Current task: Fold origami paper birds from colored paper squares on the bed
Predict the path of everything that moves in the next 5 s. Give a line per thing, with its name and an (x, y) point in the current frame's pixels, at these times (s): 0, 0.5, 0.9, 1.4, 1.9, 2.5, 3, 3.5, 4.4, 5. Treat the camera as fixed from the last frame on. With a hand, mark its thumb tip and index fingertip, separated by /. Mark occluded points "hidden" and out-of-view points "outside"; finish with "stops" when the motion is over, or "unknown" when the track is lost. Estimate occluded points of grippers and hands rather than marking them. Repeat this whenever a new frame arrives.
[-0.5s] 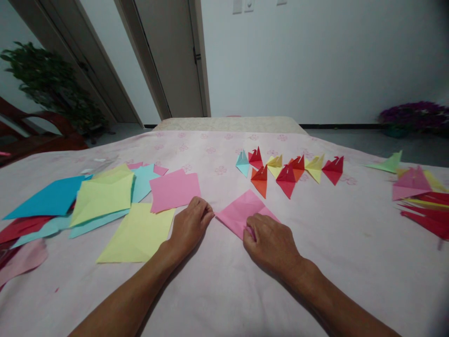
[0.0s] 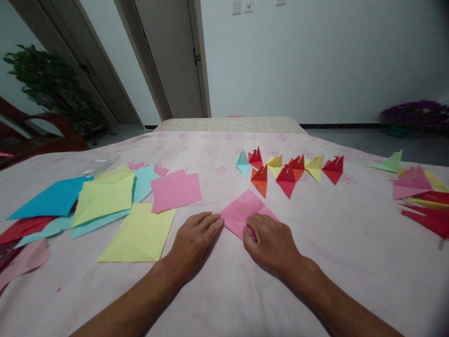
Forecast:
creased pink origami paper: (245, 213) (244, 214) (245, 214) (245, 213) (245, 222) (251, 223) (253, 229) (251, 234) stops
left hand: (215, 234)/(227, 222) (214, 238)/(224, 226) (215, 243)/(229, 229) (213, 246)/(230, 231) (224, 252)/(234, 231) (229, 258)/(244, 243) (234, 259)/(243, 239) (233, 255)/(240, 235) (228, 250)/(233, 227) (236, 246)/(232, 221)
right hand: (249, 229)/(253, 236) (251, 225)/(256, 239) (251, 229)/(257, 241) (249, 242)/(243, 236) (249, 209)/(251, 186) (247, 213)/(246, 205) (248, 214)/(240, 210) (249, 220)/(237, 218) (258, 226)/(238, 224) (269, 227)/(244, 222)

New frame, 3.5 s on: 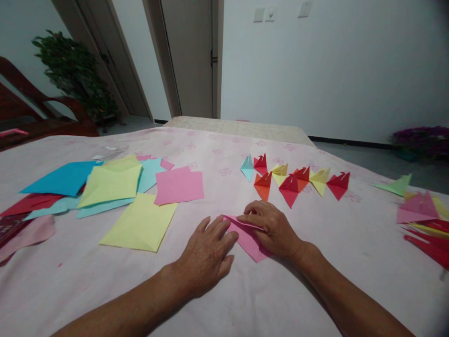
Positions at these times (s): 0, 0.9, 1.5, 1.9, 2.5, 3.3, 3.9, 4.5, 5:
creased pink origami paper: (250, 238) (249, 239) (251, 239) (240, 238) (255, 238) (242, 239) (235, 242) (237, 245) (236, 251)
left hand: (230, 256)/(238, 237) (225, 250)/(232, 228) (233, 247)/(232, 222) (235, 251)/(238, 224) (225, 233)/(222, 218) unknown
right hand: (249, 223)/(237, 220) (257, 230)/(237, 226) (267, 233)/(243, 225) (241, 240)/(237, 227) (274, 260)/(278, 237) (269, 220)/(270, 208) (251, 227)/(263, 201) (249, 230)/(252, 205) (247, 234)/(239, 217)

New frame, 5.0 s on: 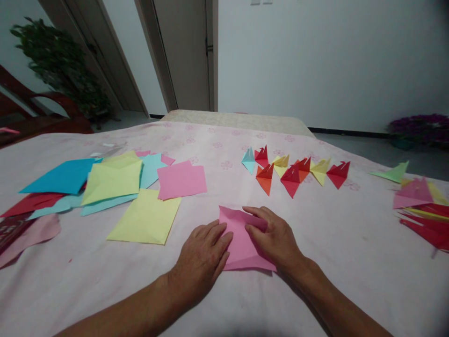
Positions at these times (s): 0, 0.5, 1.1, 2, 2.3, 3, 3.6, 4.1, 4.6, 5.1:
creased pink origami paper: (242, 241) (240, 239) (238, 244) (238, 244) (238, 245) (238, 247) (235, 246) (237, 237) (250, 223) (254, 219)
left hand: (226, 251)/(233, 236) (229, 240)/(229, 218) (224, 232)/(222, 210) (226, 232)/(222, 210) (226, 231)/(222, 211) (225, 229)/(226, 208) (219, 222)/(227, 209) (218, 221)/(226, 210) (227, 224)/(234, 216) (231, 223)/(235, 218)
right hand: (252, 224)/(244, 209) (250, 222)/(237, 211) (249, 230)/(232, 222) (249, 224)/(235, 215) (249, 224)/(237, 221) (245, 225)/(234, 218) (251, 232)/(244, 228) (251, 248)/(239, 241) (255, 244)/(248, 236) (260, 225)/(264, 240)

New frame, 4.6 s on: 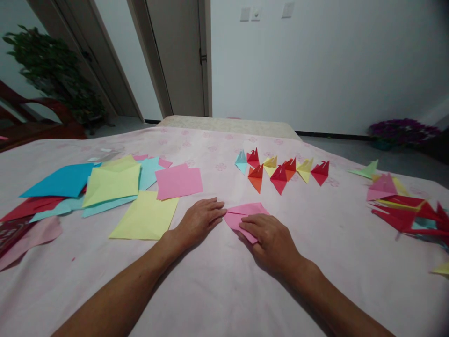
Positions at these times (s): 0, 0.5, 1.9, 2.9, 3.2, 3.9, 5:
creased pink origami paper: (243, 217) (246, 213) (246, 217) (245, 220) (252, 221) (252, 223) (249, 211)
left hand: (222, 219)/(228, 212) (226, 217)/(229, 213) (228, 216)/(225, 219) (226, 228)/(243, 219) (218, 233)/(237, 223) (241, 215)/(239, 212) (221, 215)/(229, 213)
right hand: (247, 234)/(241, 229) (251, 218)/(255, 231) (255, 219)/(255, 219) (260, 229)/(247, 216) (280, 240)/(264, 222) (268, 241)/(259, 246) (259, 232)/(244, 229)

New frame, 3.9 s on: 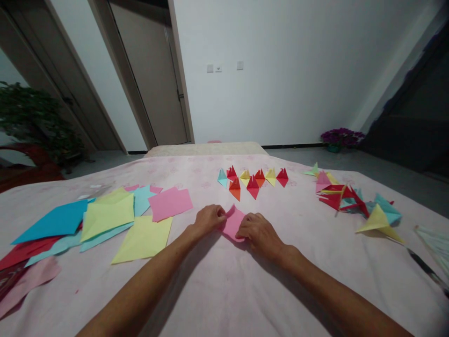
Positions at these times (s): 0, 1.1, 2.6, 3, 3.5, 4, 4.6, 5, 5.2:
creased pink origami paper: (234, 224) (232, 217) (230, 214) (230, 213) (232, 214) (230, 216) (234, 221) (233, 222) (230, 223)
left hand: (225, 219)/(223, 217) (210, 223)/(216, 221) (212, 219)/(209, 221) (215, 220)/(216, 220) (213, 238)/(222, 224) (218, 237)/(226, 226) (219, 236)/(226, 226) (218, 233)/(223, 224) (219, 224)/(216, 211)
right hand: (246, 234)/(240, 240) (239, 229)/(228, 229) (236, 216)/(242, 224) (236, 218)/(235, 214) (247, 227)/(237, 221) (228, 206)/(231, 197) (236, 210)/(229, 212) (242, 215)/(230, 215) (239, 214)/(228, 214)

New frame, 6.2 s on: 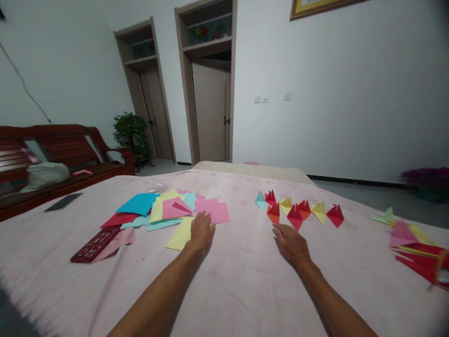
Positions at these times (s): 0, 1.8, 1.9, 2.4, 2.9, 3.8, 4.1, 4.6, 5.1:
pink paper square: (213, 211) (245, 230) (245, 225) (255, 219) (263, 213) (262, 216) (262, 216) (252, 218) (237, 215)
pink paper square with a small tear: hidden hidden (253, 251) (253, 251) (257, 246) (183, 201) (193, 197) stops
pink paper square: hidden (215, 212) (215, 212) (215, 212) (215, 212) (215, 212) (217, 210) (198, 188) (215, 204)
right hand: (277, 229)/(273, 227) (263, 239)/(264, 223) (266, 234)/(265, 223) (272, 231)/(269, 230) (277, 226)/(277, 222) (277, 225)/(278, 222) (277, 226)/(279, 222) (268, 225)/(268, 221) (248, 220)/(246, 209)

